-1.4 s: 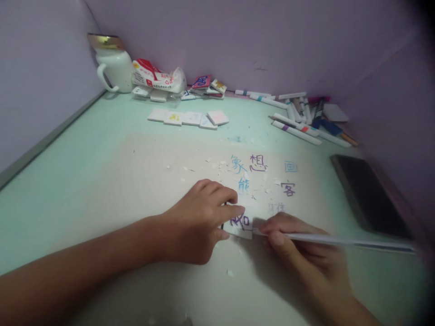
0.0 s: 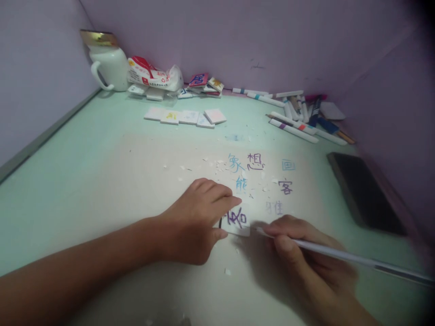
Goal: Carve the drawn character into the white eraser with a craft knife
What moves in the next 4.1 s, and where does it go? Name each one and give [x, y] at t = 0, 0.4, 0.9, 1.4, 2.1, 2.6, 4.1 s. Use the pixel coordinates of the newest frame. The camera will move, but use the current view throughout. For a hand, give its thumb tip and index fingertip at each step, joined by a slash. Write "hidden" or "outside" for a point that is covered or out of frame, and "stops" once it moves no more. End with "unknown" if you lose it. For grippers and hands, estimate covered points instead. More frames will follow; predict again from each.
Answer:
silver craft knife: [328, 252] [325, 247] [325, 236] [324, 228] [321, 245] [320, 253] [321, 259]
right hand: [274, 236]/[264, 235] [268, 231]/[262, 231] [272, 223]/[267, 226] [272, 216]/[269, 229] [263, 230]/[259, 231] [260, 229]/[259, 238] [262, 237]/[262, 249]

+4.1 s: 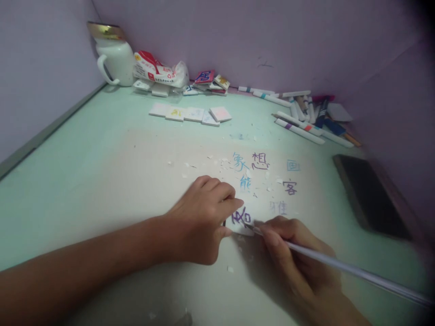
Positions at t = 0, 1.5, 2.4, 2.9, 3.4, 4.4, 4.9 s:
white eraser block with purple character: [241, 219] [241, 221] [245, 225] [242, 222] [247, 225] stops
silver craft knife: [326, 260] [327, 248] [327, 253] [333, 240] [330, 247] [325, 249] [325, 237]
left hand: [227, 225]/[240, 213] [224, 226]/[245, 212] [238, 239]/[242, 215] [242, 232]/[244, 214] [238, 223]/[239, 234] [239, 241]/[239, 219] [238, 240]/[237, 220]
right hand: [266, 236]/[266, 247] [278, 229]/[272, 242] [271, 235]/[262, 240] [294, 231]/[278, 232] [288, 239]/[273, 238] [268, 233]/[261, 240] [265, 226]/[263, 236]

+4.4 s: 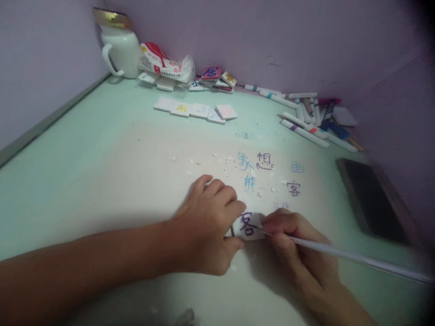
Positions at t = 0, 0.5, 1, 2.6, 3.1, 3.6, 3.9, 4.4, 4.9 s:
white eraser block with purple character: [247, 225] [247, 224] [247, 223] [242, 222] stops
silver craft knife: [332, 251] [332, 238] [327, 228] hidden [295, 225] [267, 235] [262, 236] stops
left hand: [242, 239]/[242, 218] [241, 238]/[241, 219] [244, 237]/[243, 211] [235, 230]/[237, 214] [236, 236]/[234, 212] [239, 241]/[239, 207] [239, 240]/[238, 208] stops
right hand: [273, 232]/[266, 239] [270, 225]/[268, 235] [268, 217]/[270, 237] unknown

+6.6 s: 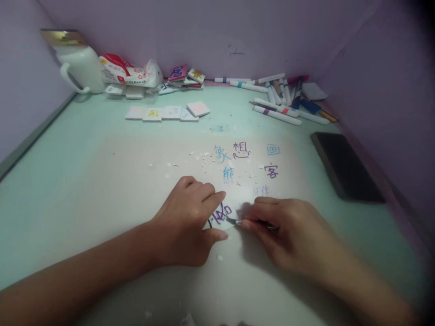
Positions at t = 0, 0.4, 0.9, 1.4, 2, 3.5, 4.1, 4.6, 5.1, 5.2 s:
white eraser block with purple character: [222, 215] [222, 215] [223, 215] [223, 216] [223, 215] [226, 216] [224, 211] [223, 206] stops
silver craft knife: [241, 224] [241, 223] [253, 218] [248, 223] [246, 224] [249, 220] [329, 188] [276, 206] [248, 216] [247, 216]
left hand: [228, 227]/[225, 199] [227, 227]/[226, 199] [232, 234]/[227, 197] [232, 233]/[227, 199] [235, 235]/[226, 200] [223, 226]/[227, 199] [227, 218]/[215, 240] [219, 218]/[219, 191] [217, 217]/[218, 198] [218, 218]/[219, 195]
right hand: [249, 221]/[254, 234] [251, 222]/[252, 233] [260, 220]/[257, 227] [261, 223]/[258, 232] [256, 223]/[255, 232] [261, 219]/[253, 219] [334, 194]/[322, 200] unknown

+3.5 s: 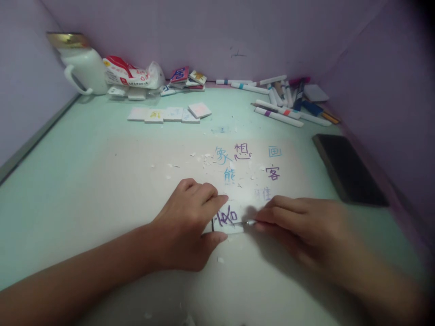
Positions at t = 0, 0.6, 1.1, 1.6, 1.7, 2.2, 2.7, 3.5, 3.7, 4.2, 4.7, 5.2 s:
white eraser block with purple character: [227, 218] [225, 212] [224, 207] [225, 207] [224, 207] [222, 207] stops
silver craft knife: [250, 222] [332, 192] [278, 208] [249, 218] [248, 218] [244, 214] [242, 217] [242, 216] [242, 216] [251, 212] [245, 209] [244, 210]
left hand: [224, 228]/[228, 201] [228, 220]/[216, 242] [220, 219]/[220, 192] [218, 218]/[219, 200] [219, 220]/[220, 197] [221, 220]/[220, 194] [220, 219]/[219, 196] [217, 221]/[221, 190] [216, 217]/[220, 193] [219, 220]/[208, 201] [212, 219]/[214, 200] [214, 219]/[215, 201]
right hand: [262, 221]/[255, 221] [336, 197]/[324, 203] unknown

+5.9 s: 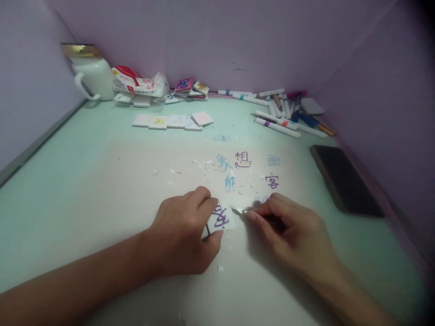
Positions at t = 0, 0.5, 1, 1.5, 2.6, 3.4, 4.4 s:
white eraser block with purple character: [220, 216] [221, 216] [221, 217] [220, 217] [221, 218] [223, 219] [226, 223]
silver craft knife: [246, 213] [245, 222] [243, 217] [242, 219] [242, 223] [243, 224] [241, 230]
left hand: [214, 225]/[217, 207] [214, 225]/[218, 205] [214, 226]/[218, 205] [215, 225]/[218, 207] [212, 224]/[224, 206] [212, 224]/[227, 207] [212, 223]/[229, 211]
right hand: [253, 214]/[257, 224] [253, 219]/[257, 228] [249, 216]/[254, 227] [251, 219]/[256, 229] [254, 224]/[256, 230] [254, 225]/[264, 238] [253, 232]/[258, 242]

